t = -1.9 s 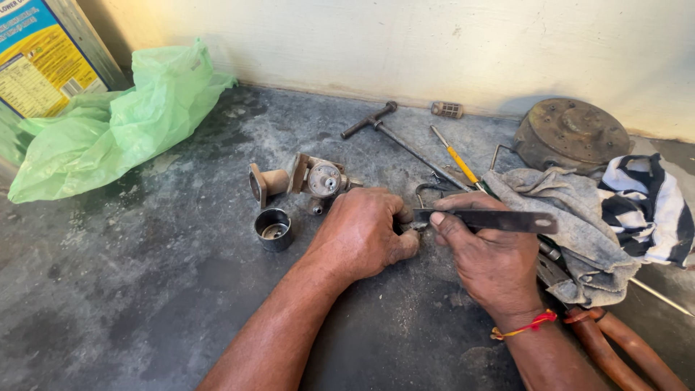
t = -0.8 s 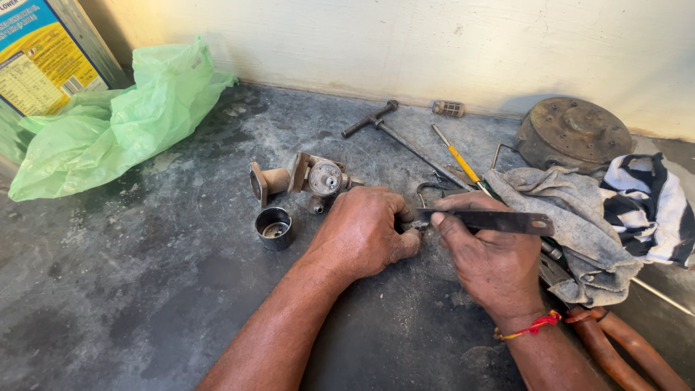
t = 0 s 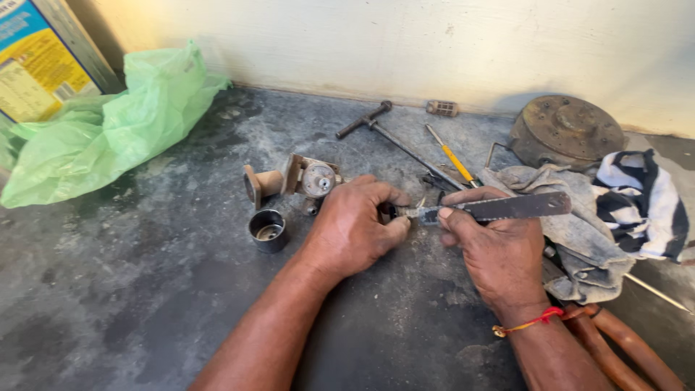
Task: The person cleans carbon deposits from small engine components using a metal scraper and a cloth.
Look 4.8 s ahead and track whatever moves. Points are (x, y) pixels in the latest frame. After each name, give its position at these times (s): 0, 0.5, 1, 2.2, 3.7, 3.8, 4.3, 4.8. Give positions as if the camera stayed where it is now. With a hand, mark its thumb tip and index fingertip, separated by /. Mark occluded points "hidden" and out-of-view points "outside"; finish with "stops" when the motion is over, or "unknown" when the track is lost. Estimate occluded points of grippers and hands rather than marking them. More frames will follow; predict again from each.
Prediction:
flat dark hacksaw blade scraper: (494, 210) (490, 204) (480, 200) (492, 189) (482, 195) (479, 197) (490, 201) (464, 221)
small metal engine part with wire: (410, 213) (407, 222) (406, 224) (413, 224) (417, 210) (417, 211) (402, 225) (399, 232)
left hand: (404, 228)/(401, 207) (403, 237)/(403, 215) (405, 237)/(404, 214) (406, 237)/(410, 211) (404, 216)/(407, 203) (415, 203)/(417, 187) (410, 200)/(413, 196) (410, 201)/(412, 197)
right hand: (443, 212)/(444, 205) (443, 204)/(440, 203) (435, 212)/(439, 211) (448, 199)/(445, 204) (431, 207)/(431, 209) (429, 208)/(427, 216) (435, 219)/(433, 208) (420, 234)/(417, 223)

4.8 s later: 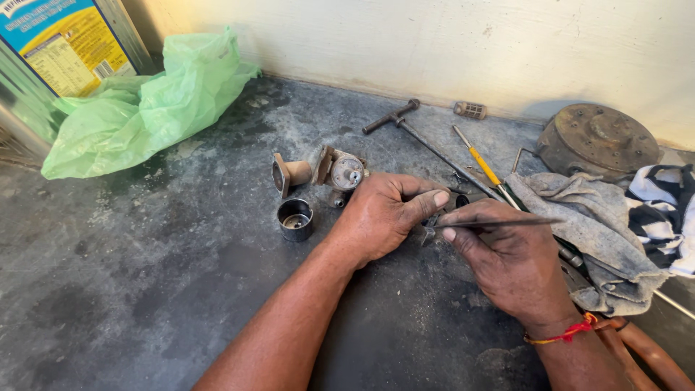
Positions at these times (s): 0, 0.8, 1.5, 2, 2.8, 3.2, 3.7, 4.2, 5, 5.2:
flat dark hacksaw blade scraper: (497, 224) (506, 202) (499, 195) (511, 193) (513, 187) (507, 187) (505, 187) (505, 186) stops
small metal engine part with wire: (428, 230) (421, 223) (423, 221) (427, 223) (436, 224) (432, 222) (433, 223) (435, 223) stops
left hand: (442, 200)/(442, 197) (427, 203)/(435, 192) (427, 198)/(432, 187) (416, 205)/(421, 198) (430, 235)/(432, 211) (430, 234)/(431, 213) (434, 235)/(427, 219) (435, 234)/(433, 216) (438, 236)/(431, 220) (434, 236)/(425, 222)
right hand: (449, 234)/(448, 223) (447, 229)/(447, 216) (447, 224)/(448, 211) (458, 216)/(463, 203) (466, 211)/(489, 190) (462, 214)/(482, 198) (464, 216)/(481, 203) (460, 211)/(478, 195) (462, 218)/(475, 196) (457, 215)/(473, 192)

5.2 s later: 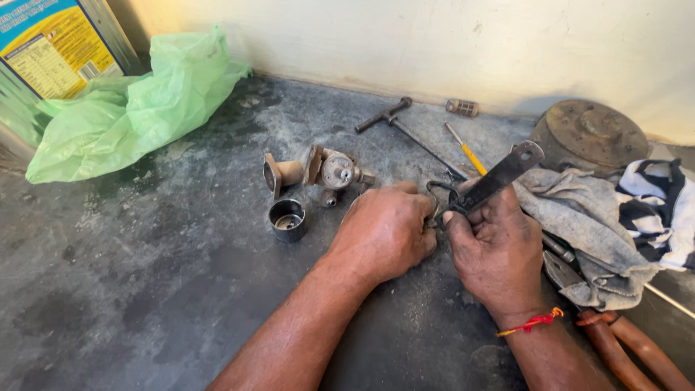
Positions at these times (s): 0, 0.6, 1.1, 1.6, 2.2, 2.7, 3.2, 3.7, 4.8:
flat dark hacksaw blade scraper: (492, 182) (488, 185) (491, 176) (504, 186) (490, 185) (474, 177) (472, 173) (475, 180) (482, 191)
right hand: (450, 214)/(466, 191) (446, 207)/(461, 185) (447, 211)/(462, 190) (452, 220)/(464, 201) (449, 214)/(454, 209) (444, 213)/(446, 205) (447, 212)/(452, 212) (448, 216)/(452, 212) (442, 222)/(439, 215)

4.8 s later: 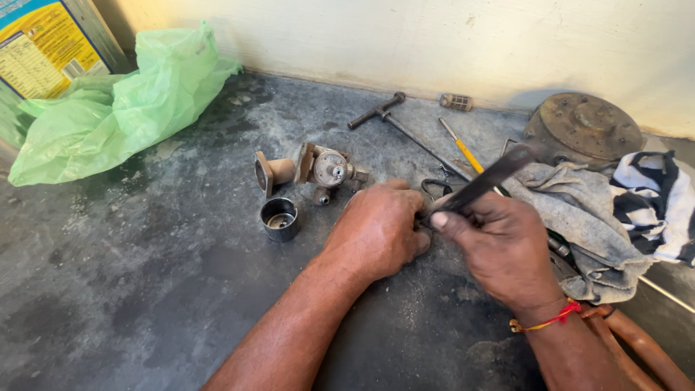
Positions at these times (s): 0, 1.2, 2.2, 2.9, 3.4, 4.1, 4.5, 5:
flat dark hacksaw blade scraper: (478, 187) (486, 193) (487, 183) (483, 180) (498, 181) (498, 191) (508, 186) (521, 191)
small metal engine part with wire: (422, 224) (418, 226) (425, 225) (424, 223) (429, 223) (428, 223) (431, 215) (432, 210)
left hand: (422, 241)/(414, 221) (412, 243)/(423, 214) (428, 245)/(419, 219) (429, 246)/(417, 217) (431, 245)/(422, 213) (430, 237)/(430, 215) (429, 230)/(426, 214) (436, 214)/(435, 204)
right hand: (438, 219)/(435, 211) (440, 221)/(444, 211) (442, 213)/(450, 217) (441, 212)/(447, 214) (451, 212)/(454, 209) (452, 213)/(458, 204) (459, 211)/(467, 197) (463, 201)/(475, 190)

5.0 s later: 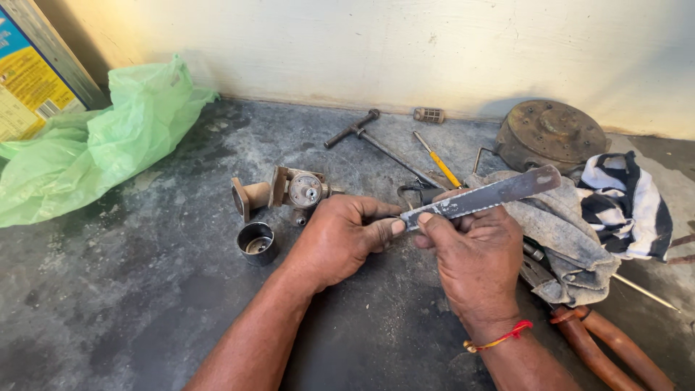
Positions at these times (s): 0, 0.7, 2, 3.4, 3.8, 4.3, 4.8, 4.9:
flat dark hacksaw blade scraper: (480, 199) (496, 191) (466, 193) (439, 240) (398, 227) (408, 222) stops
small metal engine part with wire: (400, 223) (400, 209) (405, 205) (377, 184) (375, 184) (382, 187) stops
left hand: (402, 227)/(403, 217) (382, 192)/(409, 198) (395, 213)/(404, 184) (364, 190)/(374, 158) (365, 190)/(373, 157) (371, 194)/(378, 163) stops
right hand: (427, 212)/(438, 201) (441, 206)/(449, 194) (458, 200)/(453, 181) (433, 214)/(444, 183) (389, 242)/(389, 206) (401, 231)/(402, 208) stops

